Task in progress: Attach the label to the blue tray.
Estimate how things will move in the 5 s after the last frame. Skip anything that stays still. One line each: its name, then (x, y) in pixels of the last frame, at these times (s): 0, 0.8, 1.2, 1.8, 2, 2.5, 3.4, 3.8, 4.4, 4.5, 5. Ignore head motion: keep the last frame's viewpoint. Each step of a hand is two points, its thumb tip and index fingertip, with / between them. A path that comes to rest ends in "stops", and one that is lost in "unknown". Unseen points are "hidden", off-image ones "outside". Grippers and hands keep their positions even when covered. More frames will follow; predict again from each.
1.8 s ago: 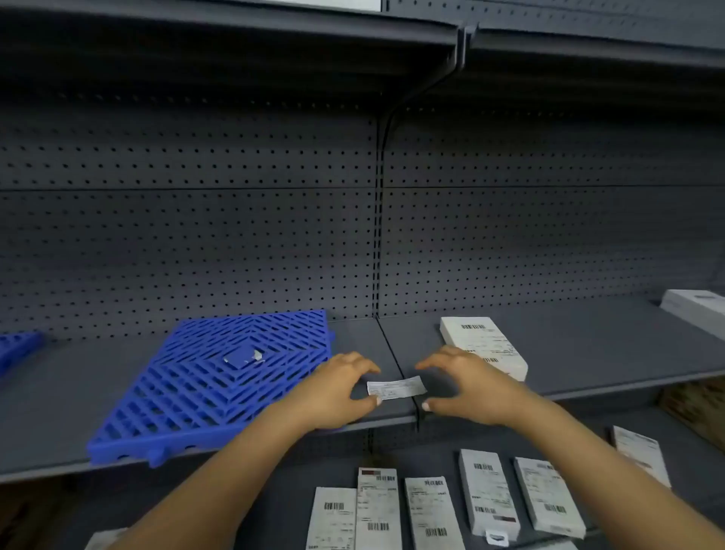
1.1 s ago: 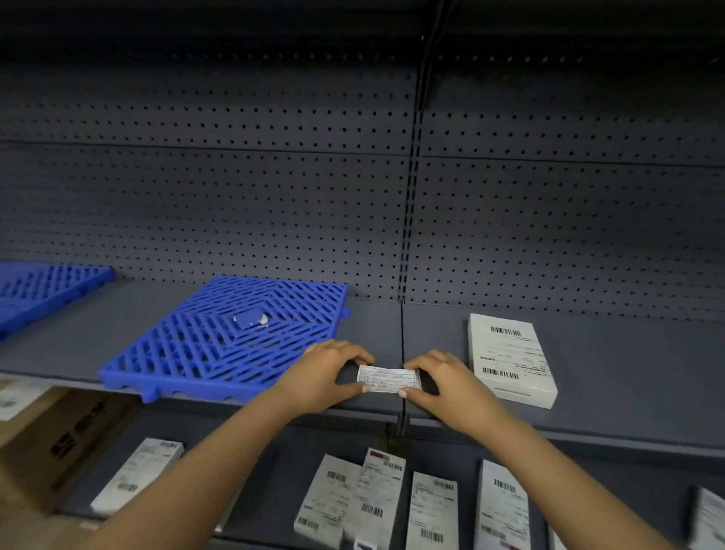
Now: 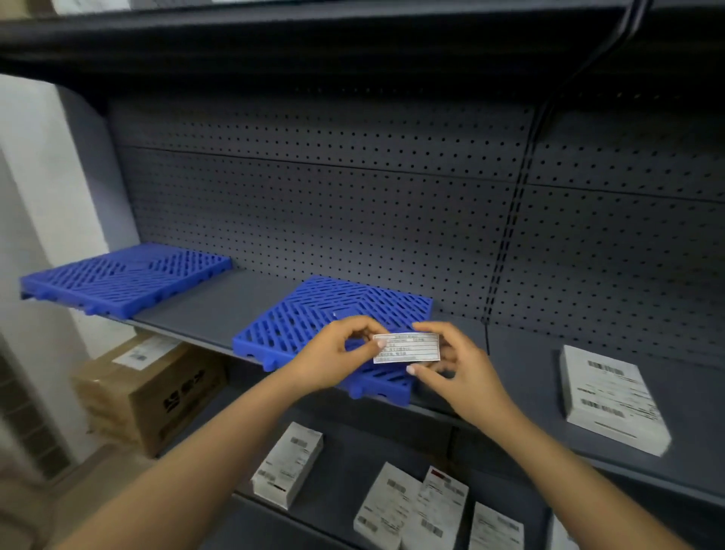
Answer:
white printed paper label: (407, 347) (109, 306) (34, 277) (66, 251) (80, 261) (88, 283) (96, 285) stops
left hand: (382, 342)/(389, 340) (78, 309)/(86, 276) (15, 292)/(17, 259) (47, 261)/(54, 237) (58, 267)/(70, 247) (60, 283)/(78, 272) (85, 279)/(122, 249) (133, 343)/(185, 296) (306, 387)/(347, 336) (346, 372)/(383, 325) (448, 373)/(472, 345)
right hand: (409, 369)/(411, 328) (114, 329)/(117, 288) (36, 295)/(40, 260) (64, 262)/(72, 240) (76, 273)/(88, 252) (78, 290)/(95, 274) (91, 296)/(131, 256) (132, 380)/(187, 319) (315, 444)/(368, 373) (363, 428)/(410, 362) (482, 394)/(505, 351)

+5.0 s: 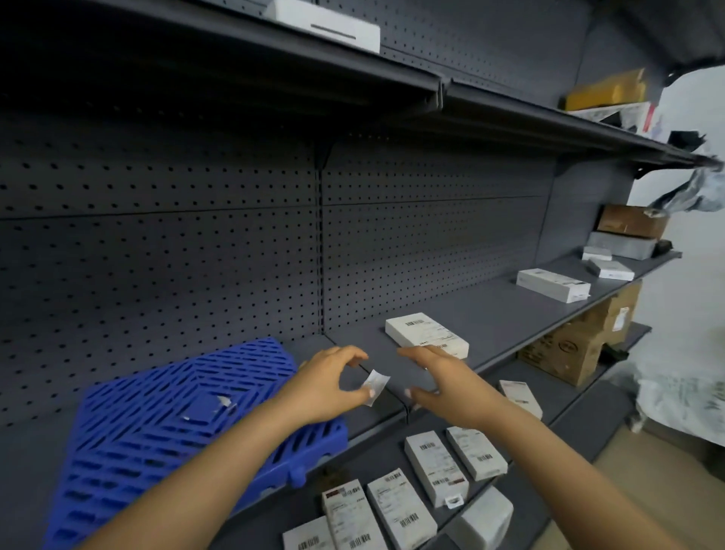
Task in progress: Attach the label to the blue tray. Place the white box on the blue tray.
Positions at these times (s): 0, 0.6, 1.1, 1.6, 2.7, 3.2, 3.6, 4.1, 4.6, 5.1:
white printed paper label: (375, 386) (371, 387) (368, 375) (277, 399) (203, 470) stops
white box with barcode label: (427, 337) (427, 337) (427, 337) (427, 337) (427, 337) (427, 337) (427, 337) (427, 337) (427, 338) (434, 314)
left hand: (374, 388)/(369, 354) (370, 388)/(347, 374) (352, 376)/(355, 375) (254, 399)/(257, 388) (217, 499)/(197, 420) (423, 416)/(387, 351) (504, 390)/(464, 338) (467, 365)/(434, 327) (446, 366)/(409, 328) (449, 349)/(427, 307)
right hand: (405, 386)/(397, 344) (379, 369)/(357, 356) (381, 362)/(371, 357) (298, 410)/(280, 376) (265, 461)/(252, 407) (441, 398)/(428, 342) (533, 379)/(516, 330) (495, 363)/(481, 324) (448, 360)/(433, 324) (460, 344)/(445, 310)

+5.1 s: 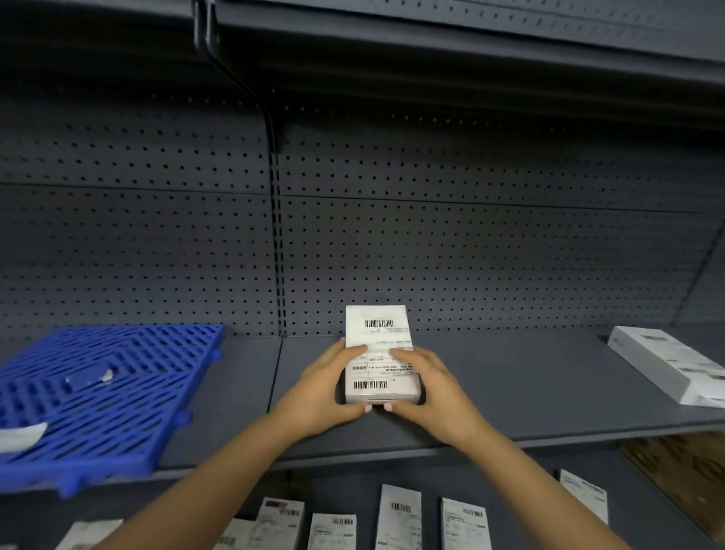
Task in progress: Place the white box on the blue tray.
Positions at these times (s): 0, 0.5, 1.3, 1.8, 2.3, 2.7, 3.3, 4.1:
white box with barcode label: (381, 354) (306, 370) outside outside outside outside outside outside
left hand: (370, 407)/(366, 342) (297, 446)/(289, 372) outside outside outside outside outside outside
right hand: (388, 407)/(390, 352) (325, 438)/(316, 370) outside outside outside outside outside outside

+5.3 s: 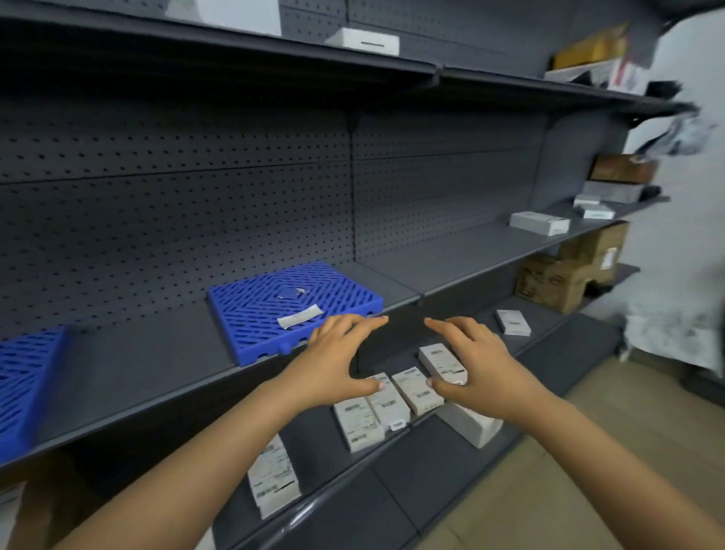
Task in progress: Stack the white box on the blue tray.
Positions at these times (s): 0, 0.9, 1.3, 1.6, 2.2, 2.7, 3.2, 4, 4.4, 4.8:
small white box with barcode label: (596, 212) (596, 212) (596, 212) (596, 212) (596, 212) (596, 212) (596, 212) (593, 208) (593, 199) (616, 187)
left hand: (386, 380)/(389, 313) (550, 264)/(556, 228) (589, 247)/(590, 216) (617, 242)/(613, 216) (625, 232)/(622, 211) (625, 212)/(622, 194) (618, 206)/(611, 191) (592, 217)/(585, 207) (593, 211)/(586, 200) (611, 202)/(609, 187)
right hand: (427, 376)/(426, 314) (578, 275)/(585, 233) (611, 255)/(614, 217) (642, 250)/(642, 217) (646, 236)/(646, 210) (644, 216)/(644, 196) (632, 207)/(630, 190) (601, 215)/(599, 203) (600, 209)/(599, 196) (619, 200)/(622, 184)

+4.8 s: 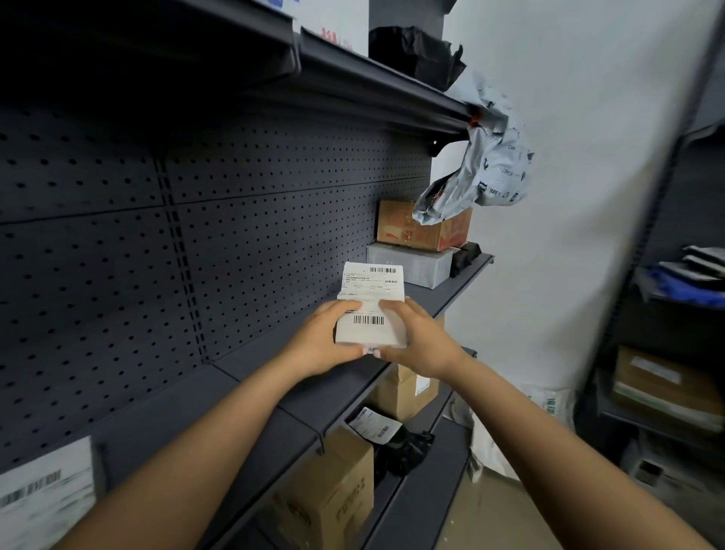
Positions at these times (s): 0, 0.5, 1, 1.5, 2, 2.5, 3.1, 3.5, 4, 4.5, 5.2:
small white box with barcode label: (372, 306) (411, 395) outside hidden hidden hidden hidden hidden hidden hidden hidden
left hand: (361, 349)/(359, 304) (411, 491)/(390, 392) outside unknown
right hand: (376, 351)/(383, 298) (424, 501)/(427, 384) outside unknown

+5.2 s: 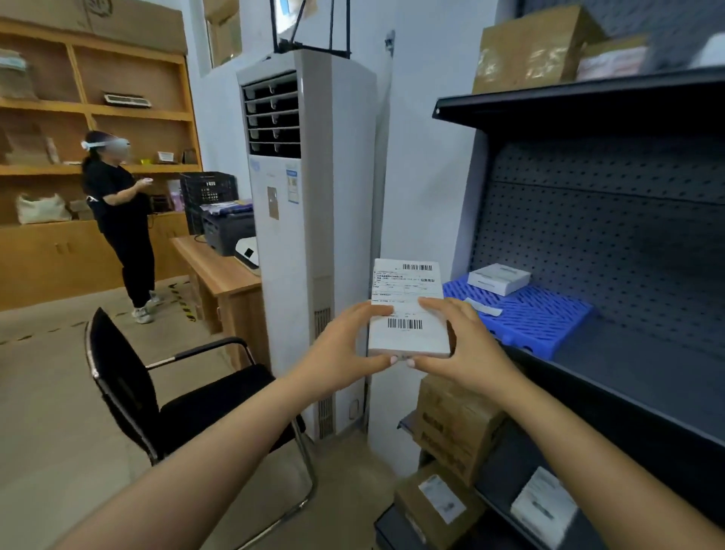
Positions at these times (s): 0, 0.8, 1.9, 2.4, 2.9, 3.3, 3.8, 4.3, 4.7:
small white box with barcode label: (408, 308) (456, 262) (492, 262) stops
left hand: (397, 355)/(392, 308) (442, 288)/(445, 258) (476, 274)/(491, 257) (486, 255)/(503, 230) (544, 285)/(572, 243) (630, 355)/(685, 297) outside outside outside
right hand: (407, 359)/(420, 297) (449, 291)/(468, 259) (491, 273)/(513, 254) (497, 263)/(525, 237) (538, 307)/(588, 265) (617, 393)/(719, 333) outside outside outside

